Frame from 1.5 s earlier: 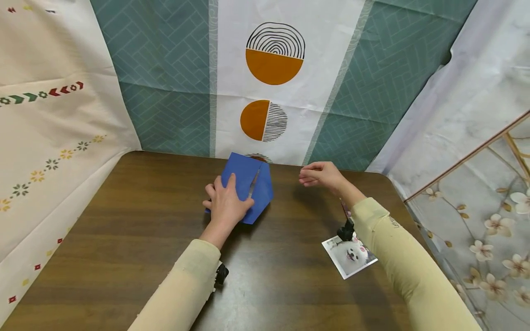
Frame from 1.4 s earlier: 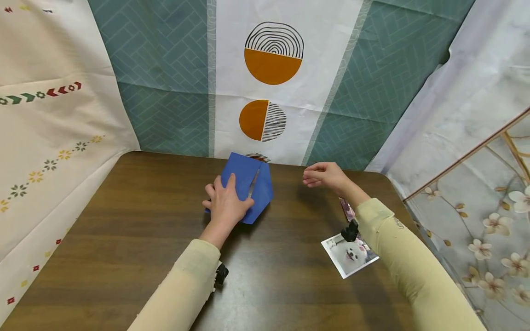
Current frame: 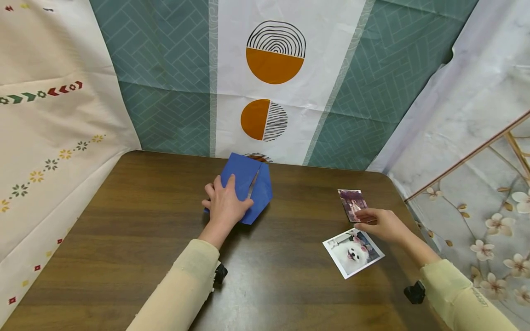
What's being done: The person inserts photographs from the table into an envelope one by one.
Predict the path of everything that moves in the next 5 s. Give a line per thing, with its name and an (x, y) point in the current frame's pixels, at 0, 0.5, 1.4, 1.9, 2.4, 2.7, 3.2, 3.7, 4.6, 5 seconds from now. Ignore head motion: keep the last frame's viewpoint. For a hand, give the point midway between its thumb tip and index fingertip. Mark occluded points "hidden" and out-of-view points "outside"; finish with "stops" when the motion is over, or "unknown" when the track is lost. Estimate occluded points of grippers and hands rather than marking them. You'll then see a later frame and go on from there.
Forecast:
white dog photo: (353, 252) (354, 253) (339, 248) (321, 241) (321, 239) (319, 240) (319, 241) (321, 243) (324, 245) (321, 240)
right hand: (353, 221) (356, 238) (338, 235) (318, 227) (322, 222) (334, 223) (334, 227) (333, 226) (333, 228) (330, 217)

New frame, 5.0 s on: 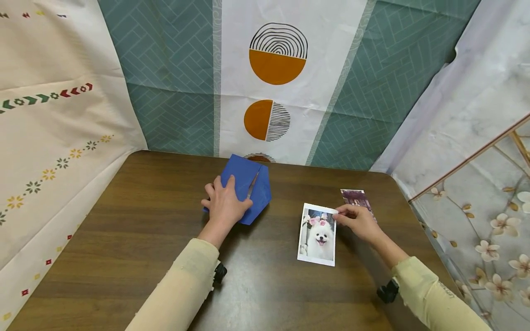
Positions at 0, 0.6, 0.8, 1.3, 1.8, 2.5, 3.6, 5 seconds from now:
white dog photo: (318, 234) (293, 206) (286, 203) (279, 206) (280, 204) (272, 198) (264, 194) (264, 188)
left hand: (239, 187) (240, 187) (241, 187) (243, 187) (243, 186) (244, 187) (247, 188) (251, 186)
right hand: (332, 216) (313, 192) (305, 188) (292, 189) (288, 185) (283, 181) (272, 176) (269, 172)

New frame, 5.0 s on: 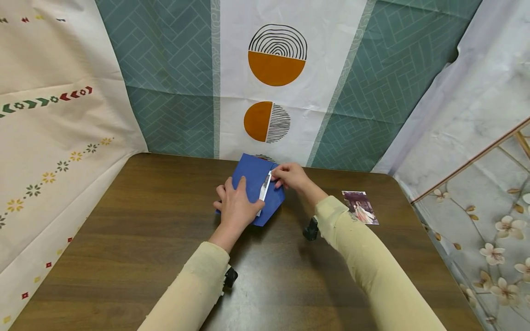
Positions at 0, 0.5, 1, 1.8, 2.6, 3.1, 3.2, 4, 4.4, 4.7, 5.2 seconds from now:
right hand: (269, 174) (267, 174) (268, 174) (301, 174) (355, 179) (363, 185) (363, 186) (362, 192) (360, 194) stops

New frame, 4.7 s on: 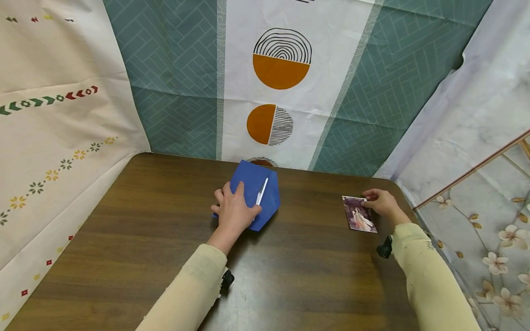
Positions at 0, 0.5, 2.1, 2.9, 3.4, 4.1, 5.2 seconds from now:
purple photo of a woman in a gown: (359, 214) (356, 214) (328, 200) (291, 202) (285, 203) (279, 198) (273, 194)
right hand: (361, 200) (361, 202) (338, 185) (298, 185) (290, 187) (285, 183) (281, 178)

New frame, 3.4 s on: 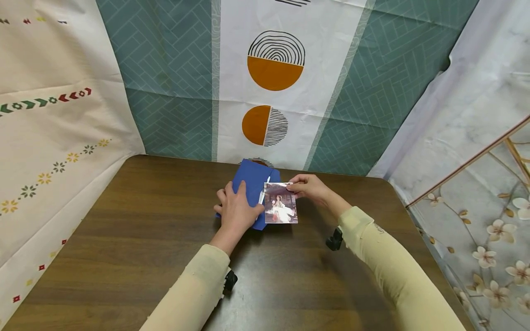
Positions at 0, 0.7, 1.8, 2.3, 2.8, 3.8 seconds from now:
purple photo of a woman in a gown: (281, 203) (275, 197) (269, 194) (268, 191) (266, 192) hidden
right hand: (285, 187) (281, 183) (277, 178) (271, 178) (269, 177) (280, 176)

